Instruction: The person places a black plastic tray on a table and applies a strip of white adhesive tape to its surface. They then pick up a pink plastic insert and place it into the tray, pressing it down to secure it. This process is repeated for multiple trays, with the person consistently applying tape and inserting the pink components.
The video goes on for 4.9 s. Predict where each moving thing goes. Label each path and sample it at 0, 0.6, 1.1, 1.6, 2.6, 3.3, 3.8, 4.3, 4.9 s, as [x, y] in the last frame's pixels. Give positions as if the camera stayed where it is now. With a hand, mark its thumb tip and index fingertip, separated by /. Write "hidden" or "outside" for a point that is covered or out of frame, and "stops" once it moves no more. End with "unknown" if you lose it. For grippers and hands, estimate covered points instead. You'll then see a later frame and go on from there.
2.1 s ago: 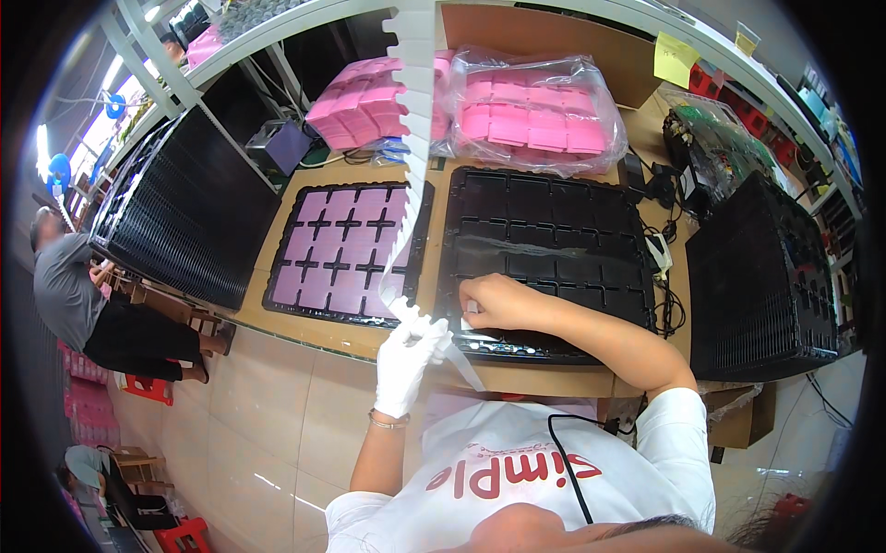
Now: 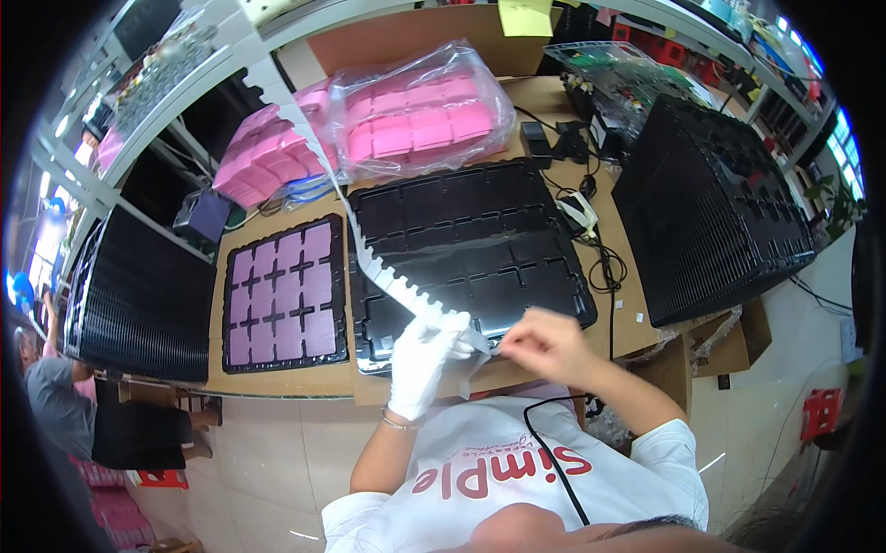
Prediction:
white adhesive tape strip: [357, 235] [353, 212] [357, 213] [327, 192] [279, 148] stops
pink insert sheet: hidden hidden hidden hidden [405, 128] [419, 133] [447, 200] [460, 250] [460, 249]
small white tape piece: [494, 347] [557, 296] [556, 306] [560, 296] hidden hidden hidden hidden hidden
left hand: [457, 322]/[453, 315] [458, 323]/[452, 316] [460, 322]/[454, 314] [464, 410]/[456, 392] [415, 172]/[407, 176] [336, 146]/[354, 149] [372, 256]/[351, 240] [388, 327]/[366, 308] [388, 236]/[380, 224]
right hand: [509, 345]/[510, 339] [560, 294]/[566, 291] [563, 308]/[562, 301] [643, 397]/[649, 391] [434, 139]/[439, 131] [464, 122]/[468, 114] [536, 219]/[544, 200] [546, 268]/[555, 244] [514, 204]/[513, 190]

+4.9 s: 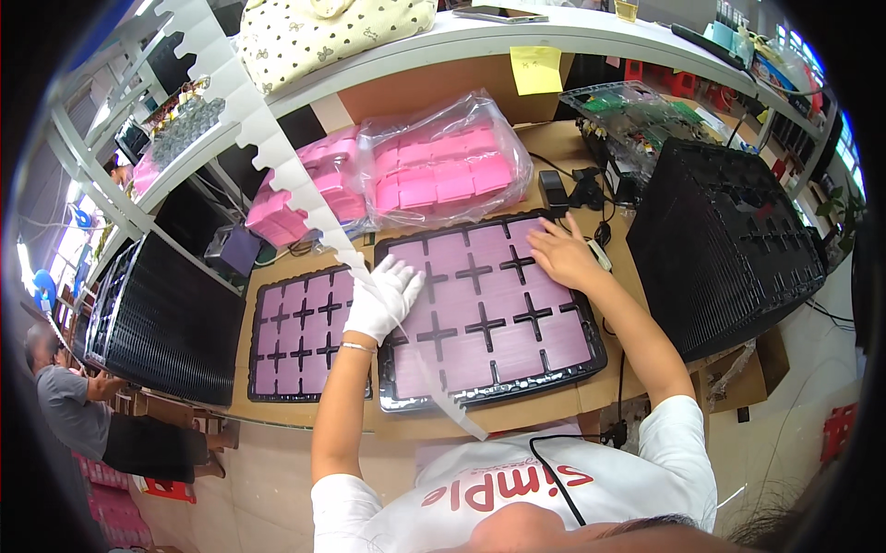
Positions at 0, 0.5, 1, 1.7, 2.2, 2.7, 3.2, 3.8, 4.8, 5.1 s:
white adhesive tape strip: [313, 205] [313, 205] [313, 205] [313, 205] [313, 205] [313, 205] [282, 307] [264, 263] [300, 243] [286, 257]
black plastic tray: [482, 307] [482, 307] [480, 308] [289, 315] [308, 335] stops
pink insert sheet: [480, 299] [477, 300] [479, 301] [287, 311] [308, 333] stops
small white tape piece: hidden hidden hidden hidden hidden hidden [440, 395] [408, 257] [406, 261] hidden
left hand: [413, 284]/[406, 272] [419, 360]/[424, 340] [384, 374]/[379, 378] [228, 372]/[222, 368] [362, 360]/[340, 333] [394, 357]/[398, 343] [424, 386]/[426, 374] [397, 356]/[396, 347] [396, 355]/[398, 349] [393, 346]/[397, 342]
right hand: [533, 254]/[531, 239] [564, 327]/[550, 318] [592, 337]/[585, 313] [639, 327]/[628, 299] [609, 333]/[599, 299] [519, 366]/[511, 352] [449, 397]/[446, 389] [405, 254]/[408, 249] [408, 254]/[412, 253] [424, 300]/[421, 306]

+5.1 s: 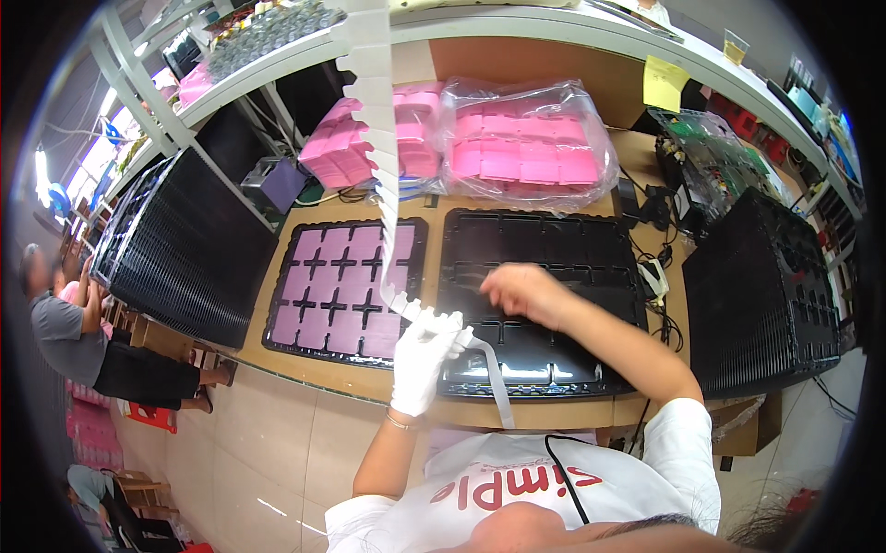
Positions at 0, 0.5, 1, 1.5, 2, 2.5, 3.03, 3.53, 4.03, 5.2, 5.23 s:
white adhesive tape strip: [389, 200] [447, 205] [432, 193] [421, 182] [421, 192] [387, 249] [374, 251] [377, 250] [402, 244] [502, 230] [502, 229]
small white tape piece: hidden [523, 350] [600, 236] [600, 236] hidden hidden hidden hidden hidden hidden hidden
small white tape piece: hidden hidden hidden hidden hidden [477, 377] [460, 365] [460, 368] hidden hidden hidden
small white tape piece: hidden hidden hidden hidden hidden hidden hidden hidden [489, 367] [616, 362] [616, 362]
left hand: [456, 321]/[458, 318] [490, 318]/[497, 321] [492, 322]/[495, 328] [490, 326]/[495, 328] [488, 329]/[485, 324] [456, 355]/[457, 355] [435, 363]/[435, 361] [440, 359]/[436, 362] [474, 351]/[477, 351] [544, 354]/[536, 346] [544, 354]/[536, 346]
right hand: [494, 279]/[489, 284] [542, 336]/[545, 332] [601, 235]/[607, 233] [602, 234]/[609, 232] [605, 243]/[596, 243] [485, 382]/[486, 376] [463, 360]/[468, 352] [465, 366]/[468, 358] [492, 366]/[492, 363] [618, 359]/[625, 357] [618, 359]/[625, 358]

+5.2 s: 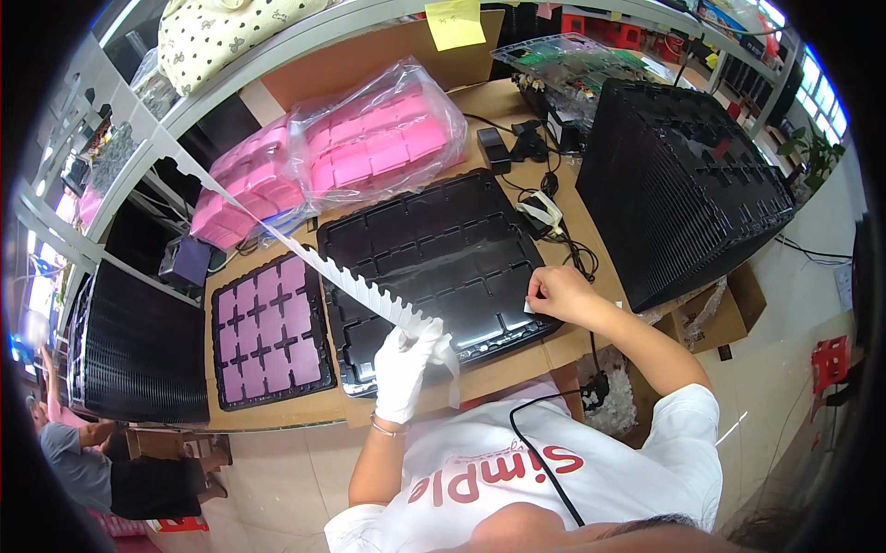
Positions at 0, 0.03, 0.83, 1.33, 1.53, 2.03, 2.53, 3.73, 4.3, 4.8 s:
white adhesive tape strip: [284, 241] [284, 240] [216, 294] [214, 236] [242, 208] [215, 240] stops
pink insert sheet: hidden hidden hidden hidden [376, 151] [368, 152] [357, 144] [420, 270] [419, 274] [427, 269]
left hand: [436, 327]/[430, 322] [436, 328]/[430, 323] [455, 412]/[449, 408] [452, 406]/[447, 406] [449, 424]/[443, 426] [288, 332]/[292, 342] [311, 182]/[346, 189] [360, 326]/[330, 307] [341, 275]/[330, 261] [357, 247]/[344, 237]
right hand: [530, 303]/[538, 299] [530, 304]/[538, 299] [632, 384]/[639, 371] [423, 181]/[424, 174] [398, 163]/[398, 155] [394, 160]/[398, 153] [377, 106]/[381, 103] [522, 283]/[524, 272] [498, 217]/[497, 206] [479, 203]/[478, 187]

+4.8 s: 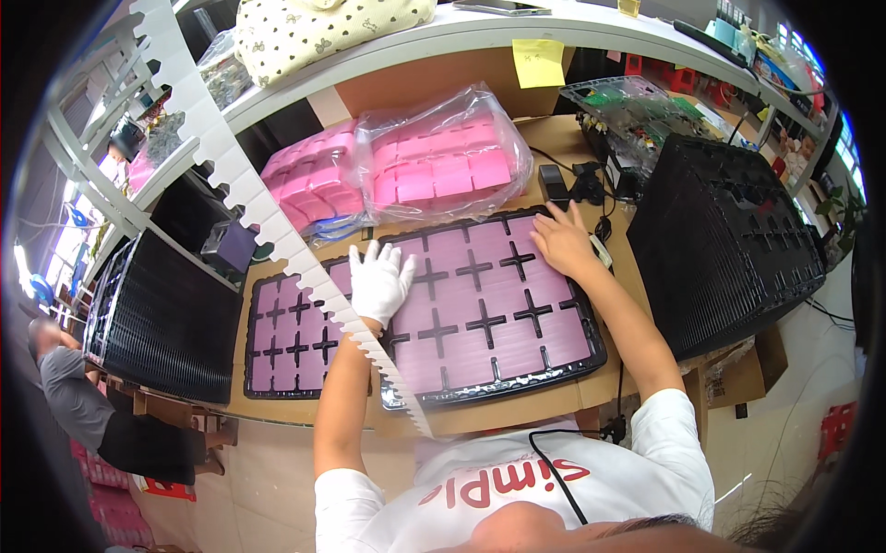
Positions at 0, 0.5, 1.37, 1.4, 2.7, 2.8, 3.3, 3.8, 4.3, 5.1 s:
white adhesive tape strip: [277, 232] [277, 232] [277, 232] [277, 232] [336, 265] [328, 264] [328, 277] [331, 272] [309, 247] [333, 242]
black plastic tray: [482, 306] [479, 306] [298, 306] [290, 308] [305, 330] stops
pink insert sheet: [479, 297] [479, 299] [294, 299] [288, 303] [304, 328] stops
small white tape piece: hidden hidden hidden hidden hidden hidden hidden [438, 384] [400, 256] [403, 258]
left hand: [412, 265]/[399, 253] [401, 392]/[403, 381] [223, 351]/[216, 345] [223, 357]/[216, 351] [409, 390]/[410, 387] [371, 388]/[384, 392] [412, 380]/[417, 366] [417, 367]/[420, 359] [399, 352]/[402, 345] [403, 354]/[407, 348]
right hand: [534, 239]/[534, 223] [589, 363]/[582, 353] [632, 326]/[624, 293] [630, 327]/[622, 295] [482, 377]/[460, 365] [456, 400]/[435, 385] [439, 402]/[440, 398] [449, 386]/[448, 380] [404, 253]/[404, 250] [406, 253]/[407, 249]

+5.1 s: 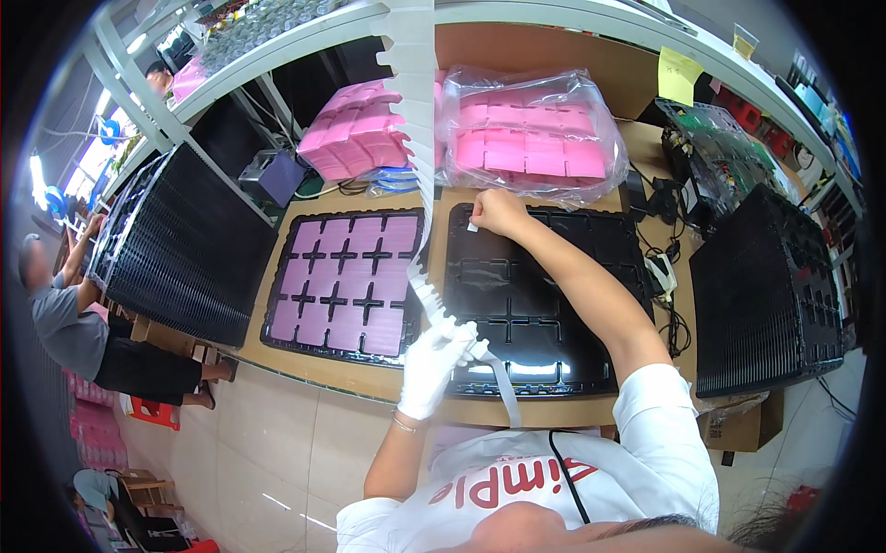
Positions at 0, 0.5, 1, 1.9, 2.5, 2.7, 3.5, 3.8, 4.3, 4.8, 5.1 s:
white adhesive tape strip: [426, 194] [425, 199] [414, 225] [435, 227] [419, 230] [424, 231] [456, 213] [443, 193] [388, 184] [408, 174] [392, 170]
small white tape piece: hidden hidden hidden hidden hidden hidden [531, 367] [570, 300] [604, 229] stops
left hand: [468, 332]/[471, 326] [461, 329]/[461, 320] [463, 350]/[458, 336] [446, 367]/[440, 357] [445, 369]/[438, 358] [447, 368]/[439, 358] [517, 339]/[515, 339] [510, 334]/[507, 330] stops
right hand: [477, 221]/[478, 217] [494, 228]/[487, 230] [488, 374]/[488, 369] [471, 359]/[472, 344] [472, 359]/[474, 348] [471, 362]/[474, 354] [538, 369]/[541, 363] [575, 326]/[578, 322] [605, 229]/[612, 226] [605, 228]/[613, 226] [612, 230]/[614, 230]

